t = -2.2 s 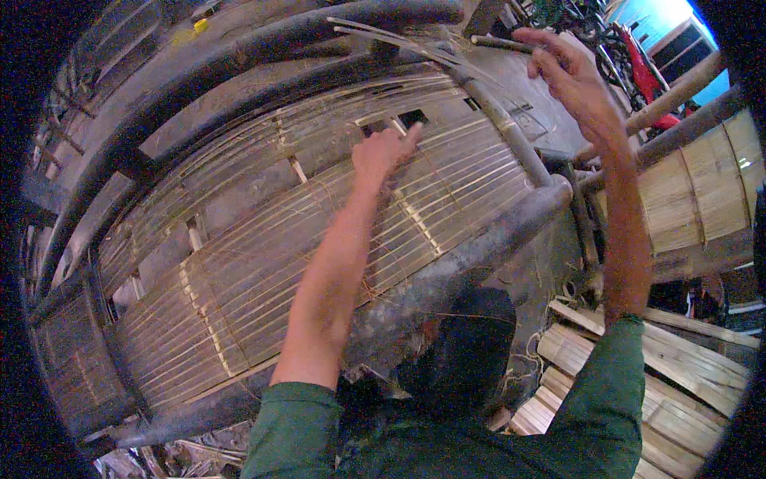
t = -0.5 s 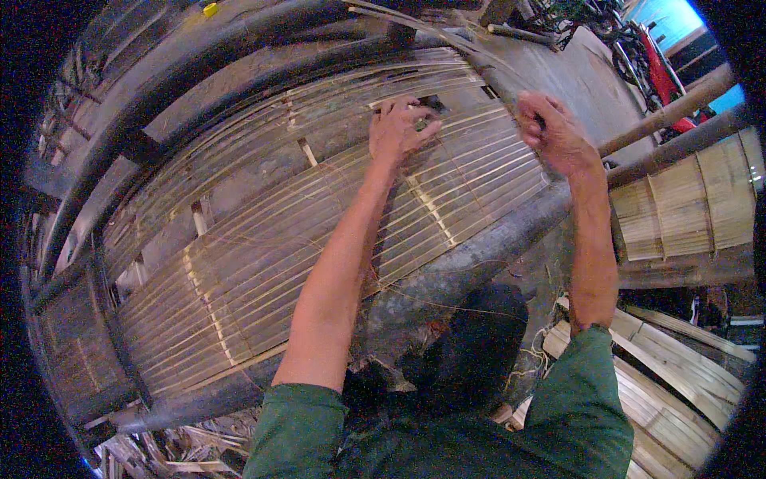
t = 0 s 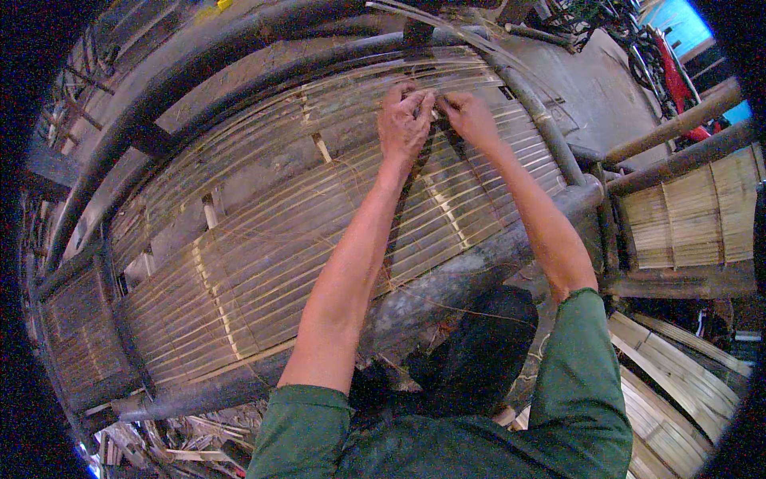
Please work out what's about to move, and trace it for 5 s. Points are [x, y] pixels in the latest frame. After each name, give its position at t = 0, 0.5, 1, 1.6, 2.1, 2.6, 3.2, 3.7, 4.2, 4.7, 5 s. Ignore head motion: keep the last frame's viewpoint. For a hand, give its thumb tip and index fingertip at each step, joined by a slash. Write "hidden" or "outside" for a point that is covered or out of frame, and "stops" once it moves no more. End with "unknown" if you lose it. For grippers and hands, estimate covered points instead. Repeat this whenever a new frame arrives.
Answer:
thin orange lacing string: [436, 114] [468, 129] hidden hidden [435, 120] [435, 120] hidden hidden hidden hidden hidden
left hand: [429, 100]/[424, 98] [439, 134]/[430, 137] [437, 128]/[431, 113] [224, 361]/[204, 339] [230, 368]/[206, 342] [233, 371]/[210, 344] [231, 370]/[214, 342] [247, 286]/[240, 279] [463, 235]/[478, 206] [450, 221]/[464, 194] [459, 222]/[478, 193]
right hand: [438, 100]/[441, 97] [497, 89]/[494, 100] [527, 191]/[527, 183] [515, 211]/[506, 186] [512, 217]/[505, 189] [511, 216]/[500, 188] [506, 216]/[496, 187] [504, 219]/[494, 191] [500, 225]/[498, 199] [536, 266]/[544, 257] [477, 358]/[484, 354]

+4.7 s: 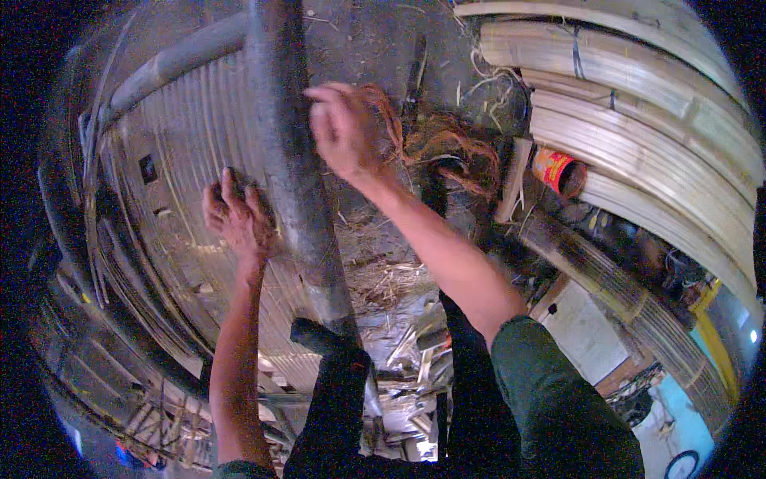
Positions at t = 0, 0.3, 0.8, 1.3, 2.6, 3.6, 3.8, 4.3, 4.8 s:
long thin orange string: [461, 144] [461, 144] [446, 148] [508, 195] [465, 193] [278, 308] [225, 311] [194, 305] [152, 332]
left hand: [251, 190]/[227, 172] [251, 187]/[225, 167] [260, 181]/[232, 165] [287, 172]/[267, 146] [99, 390]/[86, 379] [168, 378]/[168, 357] [211, 348]/[230, 343] [200, 320]/[214, 313] [176, 329]/[186, 322]
right hand: [320, 114]/[316, 97] [427, 133]/[430, 122] [444, 156]/[444, 148] [526, 233]/[520, 185] [462, 237]/[482, 241] [315, 281]/[326, 260] [222, 358]/[243, 340] [165, 387]/[198, 374] [123, 348]/[142, 340]

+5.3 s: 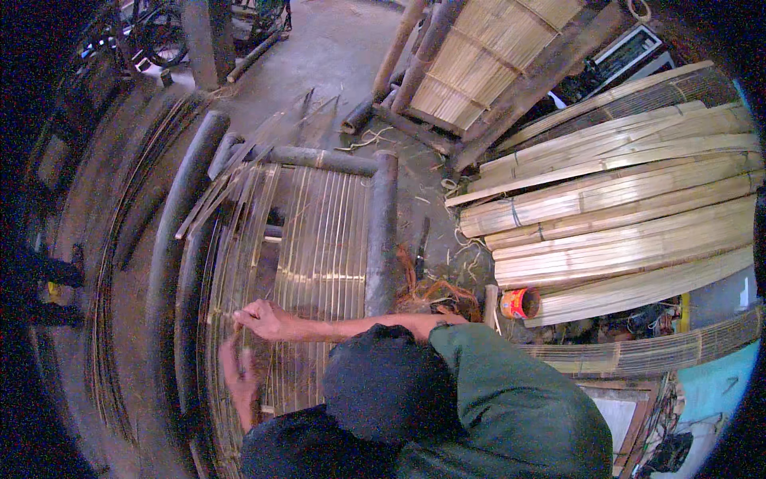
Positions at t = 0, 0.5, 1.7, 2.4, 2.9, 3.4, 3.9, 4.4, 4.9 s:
long thin orange string: [233, 319] [252, 316] [229, 363] [201, 386] [197, 390] [254, 345] [260, 345] [253, 376] [276, 327]
left hand: [232, 348]/[231, 340] [308, 449]/[320, 431] [214, 359]/[219, 355] [185, 381]/[187, 376] [180, 389]/[182, 385] [232, 360]/[239, 358] [251, 346]/[256, 341] [219, 362]/[221, 358] [188, 356]/[192, 362]
right hand: [235, 315]/[239, 327] [251, 309]/[259, 320] [288, 357]/[292, 352] [315, 365]/[314, 362] [324, 353]/[318, 347] [261, 315]/[260, 313] [262, 344]/[265, 344] [267, 367]/[270, 361] [384, 246]/[394, 250]

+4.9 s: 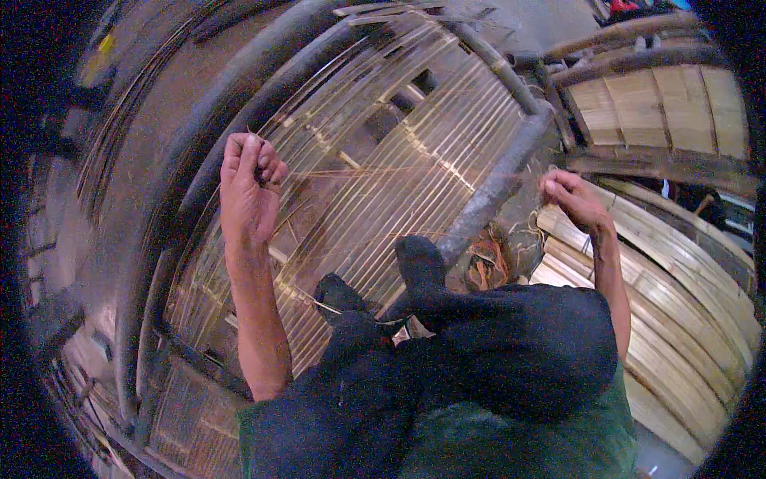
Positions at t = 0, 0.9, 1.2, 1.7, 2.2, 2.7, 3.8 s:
long thin orange string: [401, 174] [428, 164] [383, 177] [381, 180] [382, 180] [361, 194] [439, 189]
left hand: [253, 137]/[253, 148] [392, 170]/[391, 182] [386, 175]/[388, 191] [382, 178]/[385, 197] [387, 185]/[387, 201] [343, 158]/[346, 166] [420, 201]/[412, 205]
right hand: [545, 185]/[543, 193] [470, 178]/[464, 168] [391, 170]/[384, 174] [387, 177]/[382, 184] [385, 174]/[386, 181] [374, 202]/[367, 208] [464, 183]/[464, 183]

